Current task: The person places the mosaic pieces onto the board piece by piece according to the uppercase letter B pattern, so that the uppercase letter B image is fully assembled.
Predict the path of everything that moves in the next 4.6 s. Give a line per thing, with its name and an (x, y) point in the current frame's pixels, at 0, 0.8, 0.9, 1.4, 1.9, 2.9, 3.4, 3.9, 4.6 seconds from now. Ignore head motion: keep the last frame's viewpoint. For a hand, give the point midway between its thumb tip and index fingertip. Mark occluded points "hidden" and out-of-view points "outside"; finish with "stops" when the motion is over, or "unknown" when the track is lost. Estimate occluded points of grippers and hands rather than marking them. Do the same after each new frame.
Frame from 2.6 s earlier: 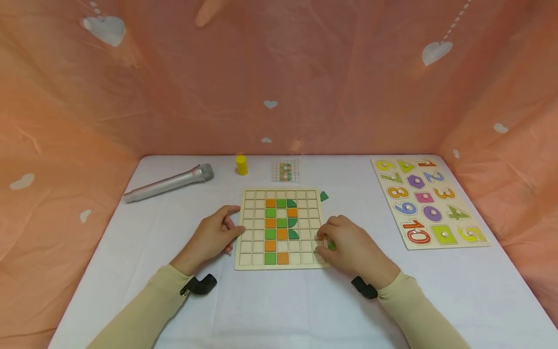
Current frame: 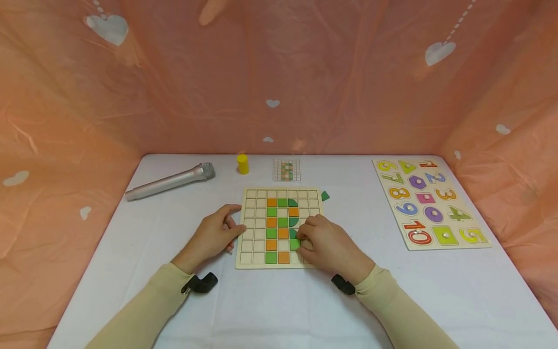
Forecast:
dark green quarter-circle mosaic tile: (325, 196) (325, 196) (325, 196) (325, 196) (325, 197) (343, 220) (342, 222) (342, 222) (333, 222)
right hand: (296, 246) (296, 246) (298, 244) (319, 218) (322, 199) (342, 221) (341, 224) (345, 230) (330, 225)

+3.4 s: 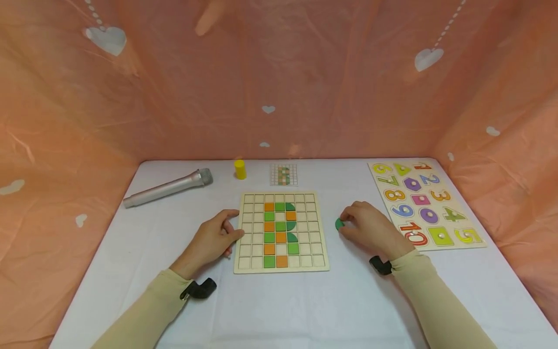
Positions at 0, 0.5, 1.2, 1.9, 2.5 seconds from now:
dark green quarter-circle mosaic tile: (339, 224) (338, 225) (330, 225) (322, 232) (297, 259)
right hand: (338, 227) (342, 232) (327, 227) (317, 236) (294, 262)

